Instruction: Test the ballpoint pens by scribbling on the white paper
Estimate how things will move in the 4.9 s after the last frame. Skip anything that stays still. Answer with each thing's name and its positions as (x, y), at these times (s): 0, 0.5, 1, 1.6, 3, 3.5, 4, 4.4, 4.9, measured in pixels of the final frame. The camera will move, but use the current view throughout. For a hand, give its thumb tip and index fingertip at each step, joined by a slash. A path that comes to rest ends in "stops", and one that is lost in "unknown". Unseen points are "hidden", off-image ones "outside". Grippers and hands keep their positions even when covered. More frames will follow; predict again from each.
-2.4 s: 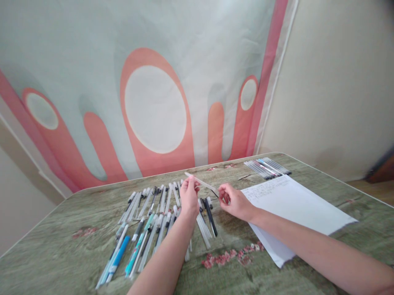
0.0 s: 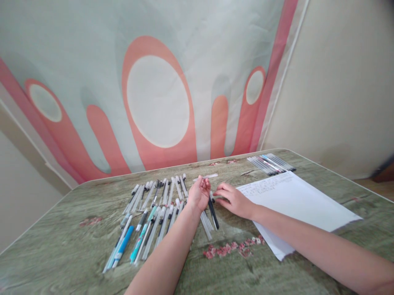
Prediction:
right hand: (219, 200)/(213, 197) (216, 205)/(212, 202) (217, 205)/(215, 205) (228, 186)/(224, 184) (228, 185)/(226, 180) (227, 183)/(226, 180) (226, 183)/(225, 181) (228, 181)/(228, 190) (228, 181)/(228, 188)

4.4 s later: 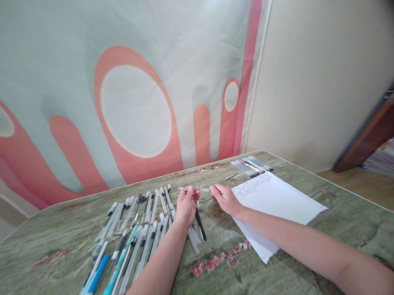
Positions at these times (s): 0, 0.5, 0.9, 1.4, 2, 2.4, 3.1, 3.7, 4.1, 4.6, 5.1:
clear pen barrel: (195, 189) (195, 189) (195, 188) (196, 187) (196, 188) (196, 188) (204, 187) (268, 176) (274, 179) stops
left hand: (192, 187)/(193, 189) (192, 187)/(193, 188) (191, 187)/(192, 188) (193, 186)/(193, 187) (192, 186)/(193, 187) (193, 186)/(193, 187) (199, 186)/(201, 187) (245, 229)/(243, 223) (244, 227)/(243, 222) (243, 225)/(243, 220) (241, 225)/(241, 220)
right hand: (212, 189)/(214, 198) (213, 189)/(214, 197) (213, 190)/(212, 194) (213, 187)/(213, 191) (214, 187)/(214, 192) (213, 188)/(213, 193) (207, 198)/(205, 180) (256, 178)/(257, 180) (263, 183)/(266, 186) stops

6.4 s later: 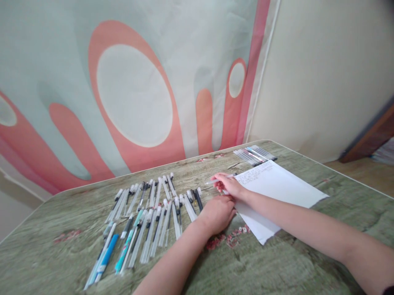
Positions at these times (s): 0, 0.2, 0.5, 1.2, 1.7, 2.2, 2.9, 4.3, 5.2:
left hand: (237, 212)/(235, 210) (214, 196)/(215, 194) (208, 194)/(207, 191) (206, 192)/(207, 193) (210, 194)/(208, 194) (204, 181)/(202, 180) (201, 177)/(196, 177) (196, 175)/(195, 173) (199, 176)/(198, 175)
right hand: (216, 176)/(212, 181) (218, 175)/(215, 178) (219, 174)/(218, 176) (218, 177)/(217, 179) (217, 177)/(217, 179) (219, 176)/(219, 174) (224, 174)/(221, 171) (224, 171)/(219, 171) (221, 174)/(216, 174)

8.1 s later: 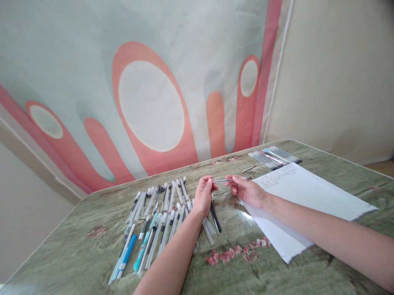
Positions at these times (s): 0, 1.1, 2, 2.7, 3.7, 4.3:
clear pen barrel: (233, 180) (232, 180) (232, 178) (227, 180) (233, 185) (217, 179)
clear pen cap: hidden hidden (205, 182) (210, 180) (217, 181) (203, 175)
left hand: (211, 180)/(212, 178) (207, 178)/(211, 177) (214, 184)/(209, 177) (215, 183)/(206, 177) (211, 180)/(210, 178) (200, 173)/(198, 172)

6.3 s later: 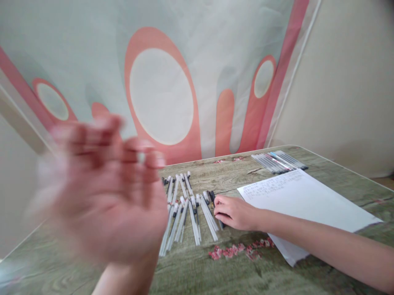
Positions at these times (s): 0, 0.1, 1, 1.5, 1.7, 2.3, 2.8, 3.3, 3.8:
black pen: (217, 210) (220, 209) (230, 189) (223, 190) (219, 187) (227, 186) stops
ink refill with black tip section: hidden hidden hidden hidden hidden (243, 170) (245, 169) (248, 168) (235, 173)
right hand: (220, 216)/(218, 218) (221, 214)/(221, 217) (235, 194)/(232, 192) (227, 195)/(223, 192) (226, 198)/(222, 193) (241, 172)/(241, 171) (246, 168)/(246, 168) (247, 168)/(247, 167) (236, 179)/(233, 178)

